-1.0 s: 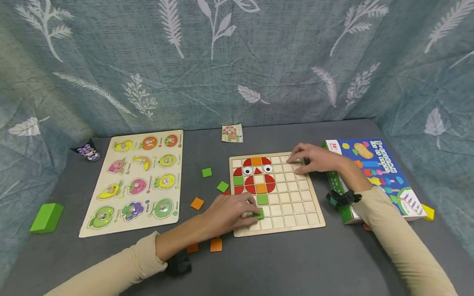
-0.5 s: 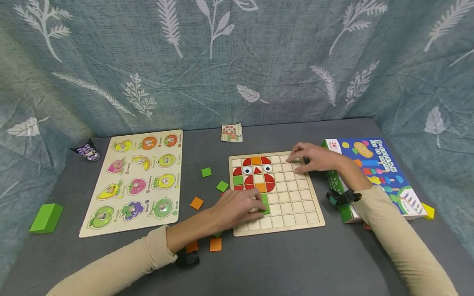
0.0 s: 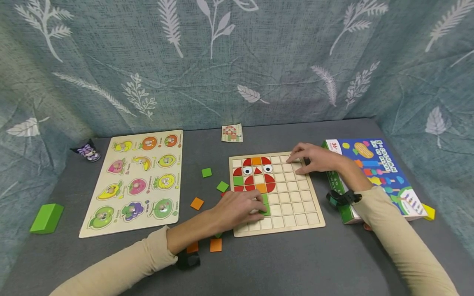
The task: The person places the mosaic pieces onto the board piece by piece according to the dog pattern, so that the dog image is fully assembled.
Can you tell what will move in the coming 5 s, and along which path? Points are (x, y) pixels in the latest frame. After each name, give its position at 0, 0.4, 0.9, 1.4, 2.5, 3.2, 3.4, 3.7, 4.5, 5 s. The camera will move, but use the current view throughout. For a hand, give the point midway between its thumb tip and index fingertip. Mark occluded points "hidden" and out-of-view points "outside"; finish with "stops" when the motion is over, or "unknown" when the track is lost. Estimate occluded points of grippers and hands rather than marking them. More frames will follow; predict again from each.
light green square tile: (207, 173) (207, 173) (207, 173) (207, 173) (207, 173) (210, 175) (237, 200) (261, 226) (268, 223) (267, 223)
left hand: (255, 214) (255, 214) (193, 219) (133, 242) (200, 177) (206, 179) (231, 202) (252, 227) (258, 229) (195, 200)

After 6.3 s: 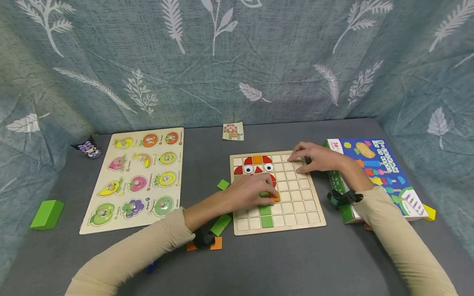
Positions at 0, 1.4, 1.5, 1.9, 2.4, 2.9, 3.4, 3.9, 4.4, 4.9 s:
orange square tile: (202, 218) (202, 218) (202, 218) (202, 218) (229, 207) (278, 208) stops
orange square tile: (191, 246) (191, 246) (191, 246) (191, 246) (191, 246) (191, 246) (191, 246) (191, 246) (193, 243) (252, 203)
left hand: (266, 199) (187, 225) (188, 224) (193, 223) (219, 212) (266, 211) (265, 212) (199, 231) (188, 246) (244, 208)

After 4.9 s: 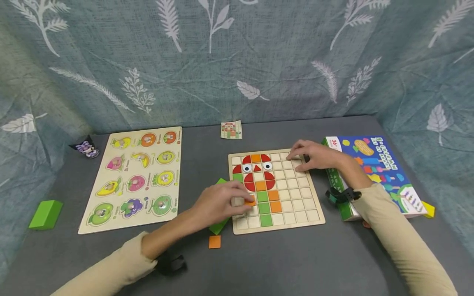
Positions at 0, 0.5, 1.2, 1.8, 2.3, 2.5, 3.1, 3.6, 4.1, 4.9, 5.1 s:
orange square tile: (250, 201) (283, 195) stops
orange square tile: (215, 242) (215, 242) (215, 242) (212, 245) (256, 222) (283, 209) (289, 206) stops
left hand: (242, 207) (277, 198) (231, 216) (206, 247) (247, 225) (272, 214) (278, 210) (225, 215) (208, 233) (116, 249) (114, 250)

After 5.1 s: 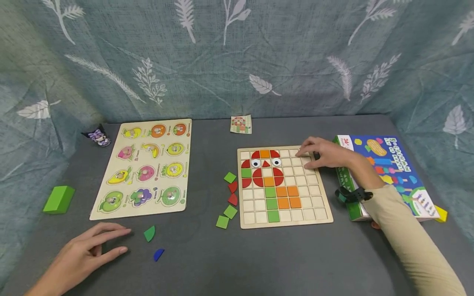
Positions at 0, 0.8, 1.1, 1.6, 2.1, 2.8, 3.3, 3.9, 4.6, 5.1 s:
dark green quarter-circle tile: (150, 234) (154, 236) (164, 233) (295, 188) (304, 191) stops
light green square tile: (223, 222) (223, 222) (223, 222) (223, 222) (223, 222) (223, 222) (223, 222) (223, 223) (308, 203) (308, 202)
left hand: (125, 238) (148, 237) (162, 231) (285, 189) (296, 192) (285, 188) (215, 225) (215, 225) (296, 205) (295, 205)

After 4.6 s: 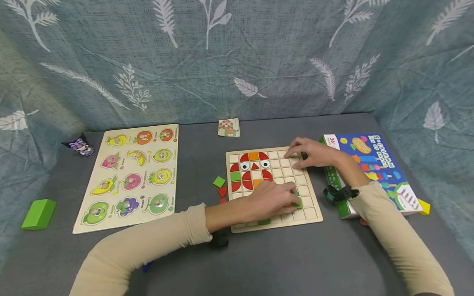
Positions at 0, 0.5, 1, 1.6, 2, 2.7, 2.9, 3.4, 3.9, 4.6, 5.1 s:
light green square tile: (219, 182) (219, 182) (219, 182) (219, 182) (226, 176) (300, 217) stops
left hand: (286, 207) (285, 206) (252, 191) (211, 184) (222, 182) (292, 220) (292, 219) (290, 221) (218, 196) (213, 194) (207, 188)

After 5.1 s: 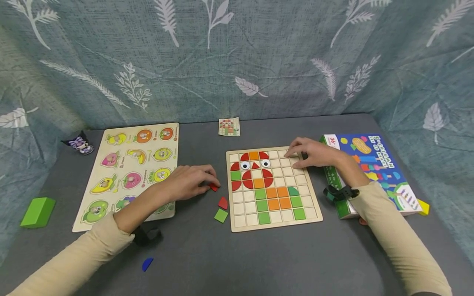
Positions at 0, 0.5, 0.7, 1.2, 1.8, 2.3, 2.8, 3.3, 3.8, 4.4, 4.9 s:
red quarter-circle tile: (214, 187) (254, 164) (276, 162) (276, 163) (276, 164) (276, 164) (276, 164) (276, 164) (276, 164) hidden hidden
light green square tile: (221, 215) (221, 215) (221, 215) (221, 215) (221, 215) (221, 215) (221, 217) (218, 221) (221, 207) (278, 172) (278, 171)
left hand: (207, 188) (246, 165) (267, 164) (267, 165) (258, 169) (208, 211) (210, 219) (208, 222) (214, 209) (269, 176) (269, 175)

